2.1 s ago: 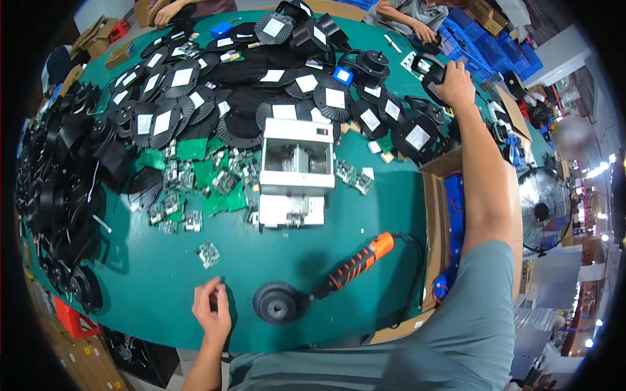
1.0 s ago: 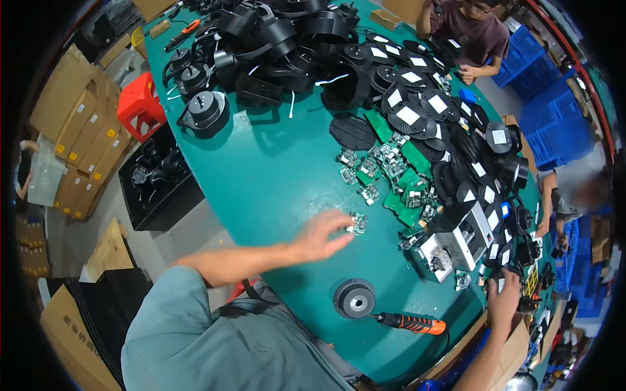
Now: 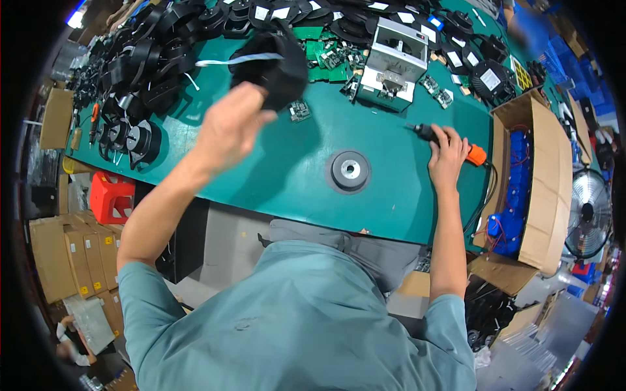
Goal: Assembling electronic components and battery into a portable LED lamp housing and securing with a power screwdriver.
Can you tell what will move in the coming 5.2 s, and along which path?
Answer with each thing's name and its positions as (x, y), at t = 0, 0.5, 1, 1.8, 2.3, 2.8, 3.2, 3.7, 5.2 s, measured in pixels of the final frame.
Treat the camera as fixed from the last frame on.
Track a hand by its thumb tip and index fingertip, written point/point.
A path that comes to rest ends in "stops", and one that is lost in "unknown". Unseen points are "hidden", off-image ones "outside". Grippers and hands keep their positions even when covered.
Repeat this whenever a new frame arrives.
black lamp housing with handle and white cable: (271, 66) (345, 163) (340, 158) (347, 164) stops
small green circuit board: (299, 110) (299, 110) (299, 110) (299, 110) (299, 110) (290, 115) (277, 140) (346, 146) (356, 154)
left hand: (267, 118)/(257, 108) (325, 206)/(329, 200) (330, 202)/(332, 194) (350, 129)/(352, 120) (290, 120)/(288, 103) (297, 125)/(286, 103) (267, 136)/(272, 120) (332, 145)/(331, 136) (317, 132)/(323, 114)

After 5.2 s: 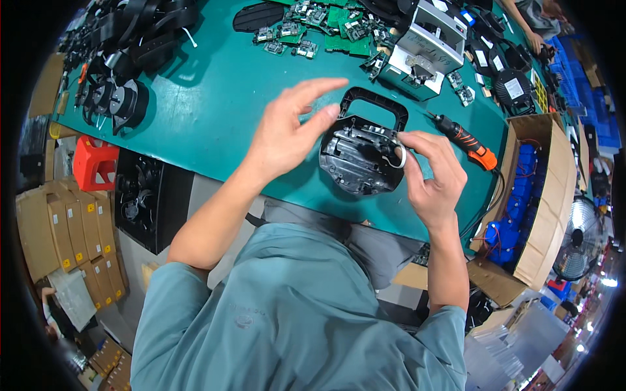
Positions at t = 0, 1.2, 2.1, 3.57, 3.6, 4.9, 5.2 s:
left hand: (337, 110)/(345, 90) (377, 140)/(380, 121) (364, 140)/(368, 125) (359, 144)/(376, 125) (359, 144)/(377, 124) (264, 115)/(271, 109) (260, 107)/(269, 100)
right hand: (403, 151)/(400, 138) (393, 150)/(396, 112) (378, 144)/(391, 134) (385, 161)/(393, 137) (384, 162)/(393, 137) (484, 234)/(490, 222) (484, 224)/(485, 221)

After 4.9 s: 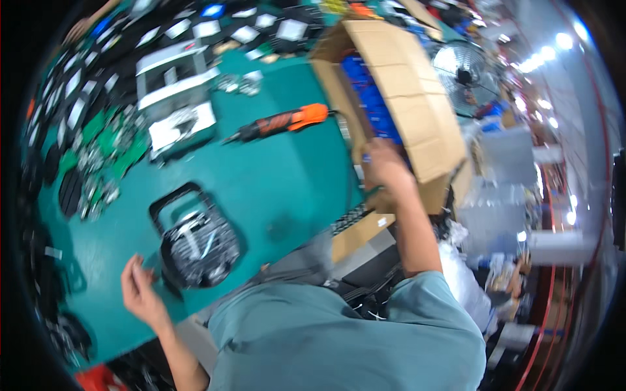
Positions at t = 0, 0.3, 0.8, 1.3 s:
left hand: (135, 267)/(135, 257) (125, 271)/(126, 258) (134, 306)/(132, 288) (338, 174)/(337, 136)
right hand: (371, 164)/(368, 150) (365, 156)/(364, 152) (371, 138)/(380, 122) (360, 153)/(376, 119)

